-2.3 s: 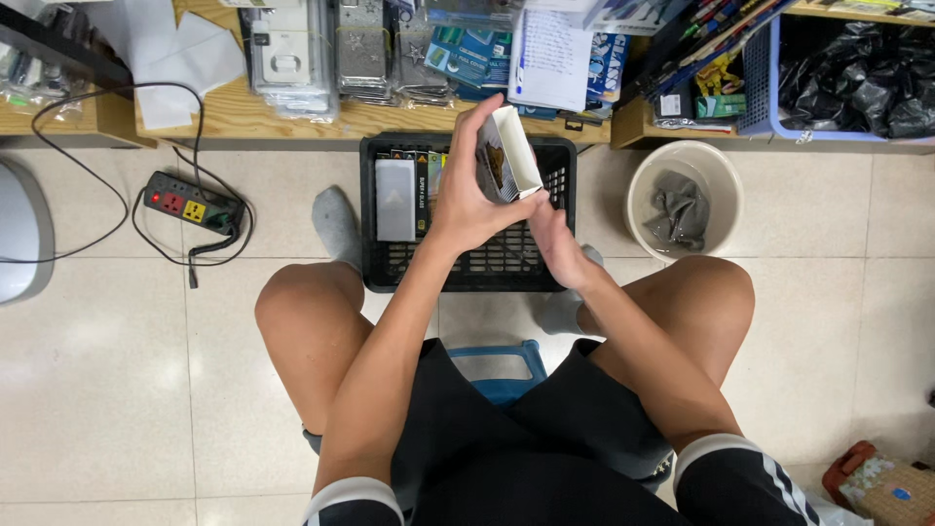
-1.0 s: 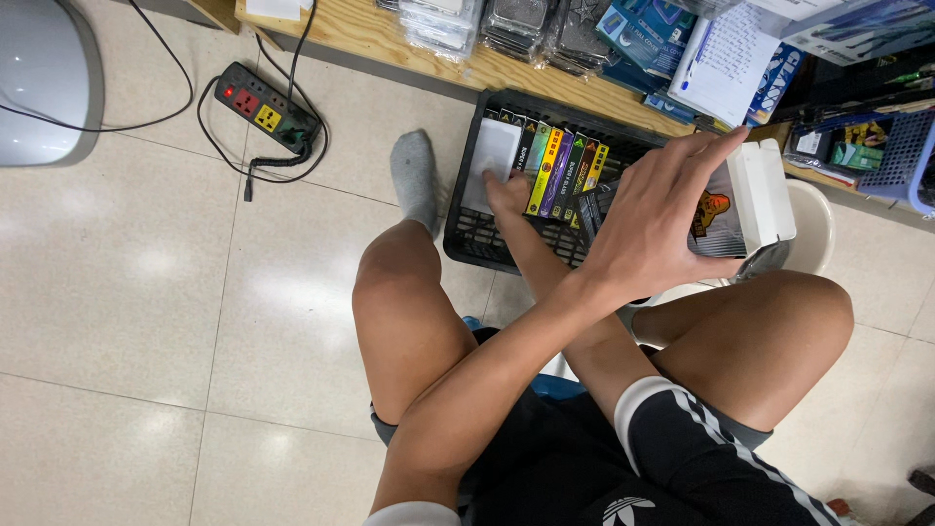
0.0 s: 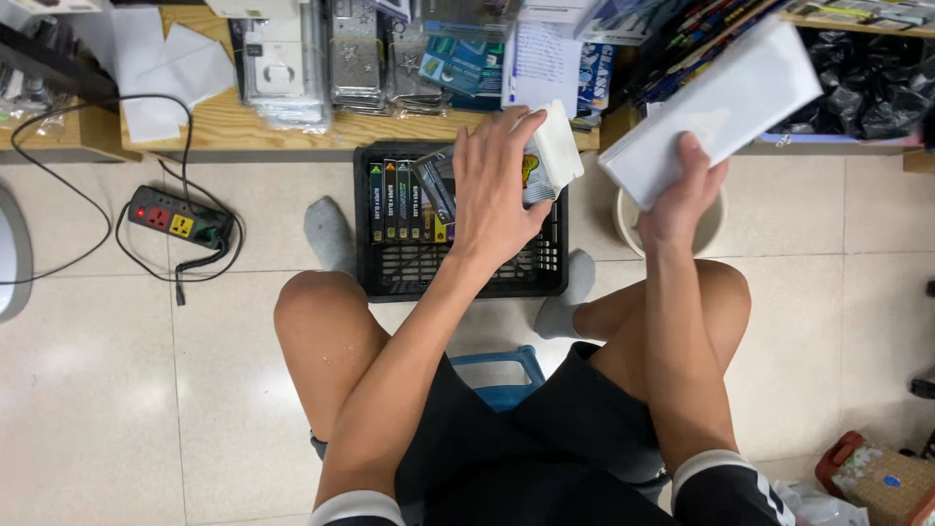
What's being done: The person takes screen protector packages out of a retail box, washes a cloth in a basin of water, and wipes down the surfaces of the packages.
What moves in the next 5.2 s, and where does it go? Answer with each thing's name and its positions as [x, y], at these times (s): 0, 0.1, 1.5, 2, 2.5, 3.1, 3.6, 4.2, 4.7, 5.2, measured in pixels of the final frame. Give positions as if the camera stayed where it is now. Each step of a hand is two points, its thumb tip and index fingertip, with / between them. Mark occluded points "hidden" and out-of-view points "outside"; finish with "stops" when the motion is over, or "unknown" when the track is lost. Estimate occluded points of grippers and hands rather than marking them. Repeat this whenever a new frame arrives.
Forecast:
screen protector retail box: [529, 169] [547, 178] [543, 140] [539, 149] [534, 151] [535, 163] [538, 177] [543, 178] [528, 159] [525, 154]
stack of white screen protector sleeves: [710, 114] [670, 124] [561, 124] hidden hidden hidden hidden hidden hidden hidden
left hand: [547, 200]/[536, 114] [565, 211]/[570, 123] [585, 167]/[498, 79] [576, 168]/[530, 113] [568, 180]/[523, 111] [569, 186]/[540, 121] [553, 200]/[553, 129] [555, 204]/[556, 124] [533, 164]/[517, 93] [537, 164]/[520, 99]
right hand: [675, 138]/[694, 128] [647, 139]/[671, 132] [577, 176]/[575, 146] [569, 161]/[567, 160] [561, 161]/[552, 112] [556, 147]/[553, 124] [556, 144]/[557, 136] [561, 145]/[565, 140] [535, 172]/[531, 121] [535, 176]/[535, 147]

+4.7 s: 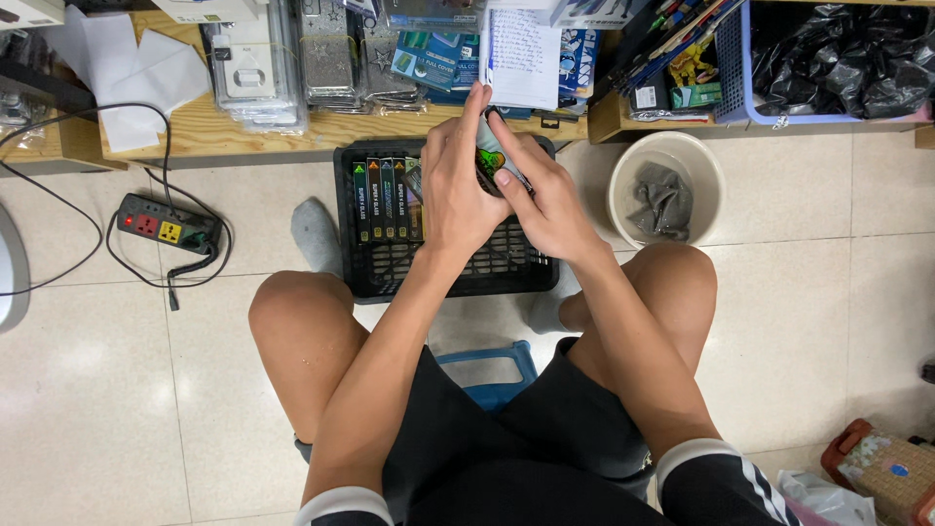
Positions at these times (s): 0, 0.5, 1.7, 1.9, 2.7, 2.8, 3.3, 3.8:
screen protector retail box: [494, 158] [491, 152] [459, 158] [435, 117] [229, 180] [250, 214] [253, 171] [476, 158]
left hand: [503, 162]/[476, 89] [504, 163]/[480, 96] [456, 130]/[403, 119] [437, 136]/[358, 111] [233, 232]/[204, 213] [253, 258]/[246, 235] [251, 223]/[235, 217] [445, 166]/[396, 102]
right hand: [500, 172]/[495, 118] [501, 176]/[501, 145] [483, 243]/[491, 173] [500, 172]/[492, 166] [469, 184]/[456, 181] [459, 192]/[447, 188] [453, 187]/[437, 176] [570, 154]/[540, 147]

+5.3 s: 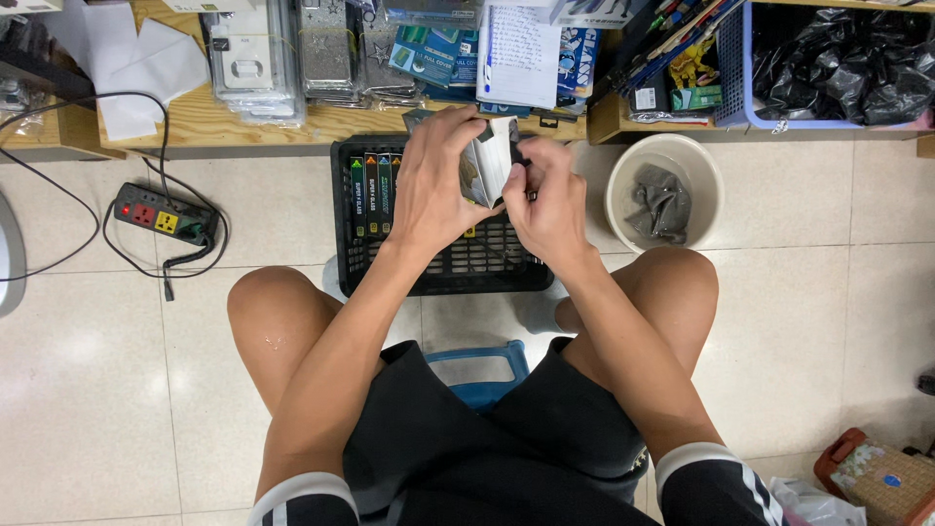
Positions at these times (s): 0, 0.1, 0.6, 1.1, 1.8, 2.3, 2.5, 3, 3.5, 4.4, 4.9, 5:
screen protector retail box: [475, 164] [472, 159] [442, 154] [367, 174] [379, 160] [338, 117] [344, 98] [400, 130] [463, 248] [476, 255] [489, 280] [484, 275]
stack of white screen protector sleeves: hidden hidden hidden hidden [516, 128] [495, 257] [482, 240] [537, 132] [572, 181] [586, 158] [594, 147] [585, 156]
left hand: [508, 188]/[484, 124] [505, 189]/[477, 134] [475, 169]/[463, 103] [447, 177]/[470, 138] [438, 209]/[384, 98] [429, 149]/[414, 116] [430, 138]/[433, 147] [424, 156]/[381, 91] [480, 288]/[497, 177] [505, 267]/[503, 224] [508, 264]/[511, 247] [510, 265]/[509, 251]
right hand: [521, 164]/[522, 135] [524, 158]/[504, 148] [493, 162]/[472, 137] [468, 165]/[428, 162] [562, 119]/[540, 104] [489, 209]/[461, 210] [475, 202]/[452, 205] [566, 126]/[542, 101] [607, 119]/[583, 127] [590, 120]/[594, 113] [604, 116]/[606, 104] [597, 121]/[598, 109]

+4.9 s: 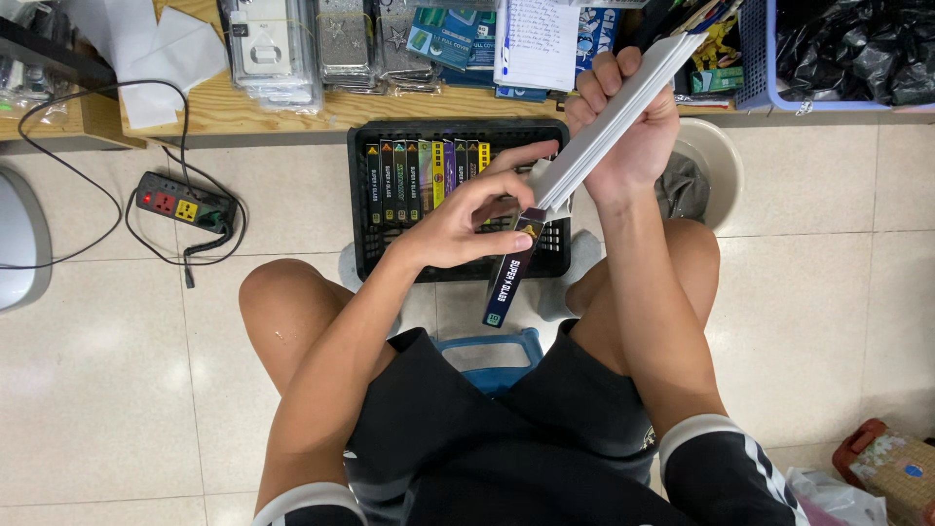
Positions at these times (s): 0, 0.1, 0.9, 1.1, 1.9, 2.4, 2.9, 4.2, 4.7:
screen protector retail box: [511, 256] [505, 251] [479, 144] [478, 140] [474, 146] [478, 144] [488, 166] [472, 141] [420, 142]
stack of white screen protector sleeves: [617, 123] [607, 131] [479, 129] hidden hidden hidden hidden hidden hidden
left hand: [530, 239]/[533, 223] [532, 241]/[531, 227] [507, 172]/[436, 89] [501, 165]/[454, 99] [524, 162]/[485, 120] [516, 156]/[460, 99] [506, 196]/[500, 106] [497, 159]/[460, 106] [355, 82]/[412, 68]
right hand: [627, 91]/[630, 78] [620, 95]/[621, 83] [520, 162]/[506, 106] [507, 141]/[500, 118] [496, 144]/[492, 117] [495, 144]/[489, 118] [512, 124]/[509, 118] [492, 154]/[484, 123] [462, 236]/[450, 172]

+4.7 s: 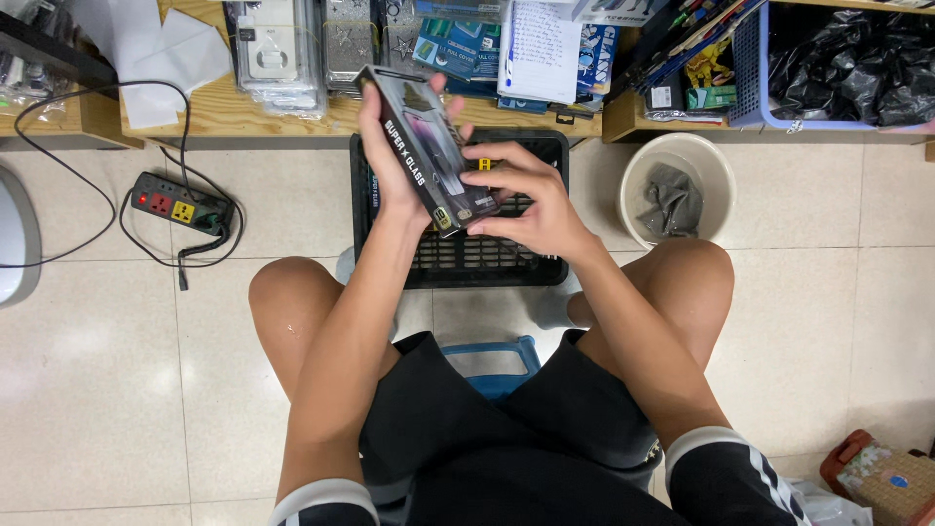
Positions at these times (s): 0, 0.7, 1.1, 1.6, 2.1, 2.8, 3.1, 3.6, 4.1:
screen protector retail box: [428, 149] [483, 93] [234, 132] [314, 206] [290, 193] [292, 185] stops
cream plastic basin: [676, 193] [676, 193] [676, 193] [676, 193] [676, 193] [676, 193] [676, 193] [677, 206] [744, 184]
gray cloth: [669, 202] [669, 202] [669, 202] [669, 202] [669, 202] [669, 202] [669, 202] [669, 202] [732, 187]
left hand: [368, 88]/[423, 77] [464, 141]/[450, 107] [254, 176]/[201, 147] [311, 225]/[295, 227] [283, 217]/[260, 228] [285, 229]/[283, 225] [310, 221]/[306, 212] [383, 183]/[381, 179] [302, 134]/[306, 133]
right hand: [470, 242]/[460, 180] [500, 161]/[505, 120] [463, 180]/[443, 162] [450, 202]/[435, 204] [461, 197]/[450, 201] [714, 259]/[703, 253] [661, 234]/[636, 238] [652, 257]/[651, 258] [753, 265]/[751, 268]

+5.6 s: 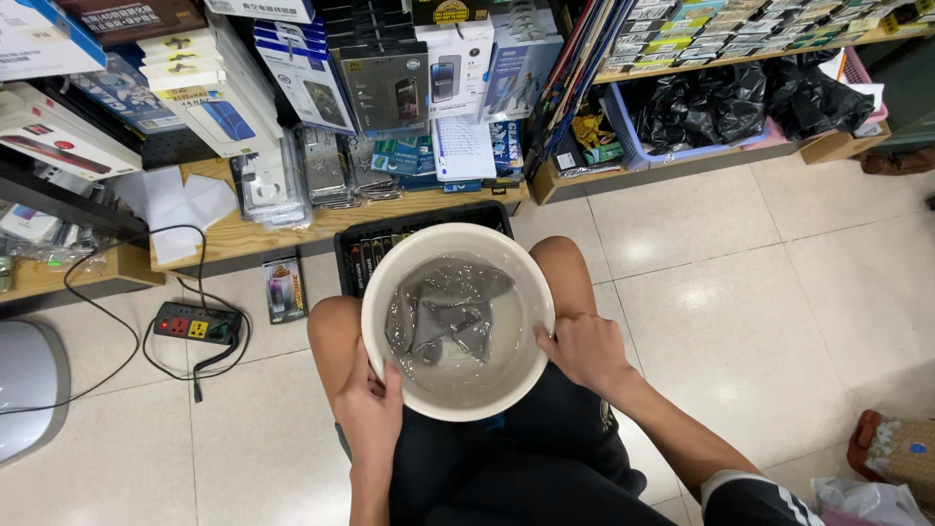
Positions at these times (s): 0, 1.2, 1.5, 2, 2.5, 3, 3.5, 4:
gray cloth: [446, 311] [456, 334] [461, 319] [464, 340] [459, 310] [466, 324] [467, 320] [473, 280]
left hand: [388, 366]/[367, 334] [452, 324]/[441, 296] [473, 310]/[454, 294] [438, 337]/[442, 307] [439, 306]/[438, 289] [453, 329]/[451, 305] [483, 347]/[470, 295] [464, 306]/[460, 293]
right hand: [535, 331]/[569, 347] [471, 319]/[470, 295] [473, 291]/[470, 280] [486, 323]/[490, 310] [476, 305]/[480, 292] [472, 327]/[471, 311] [477, 321]/[474, 312] [480, 268]/[484, 261]

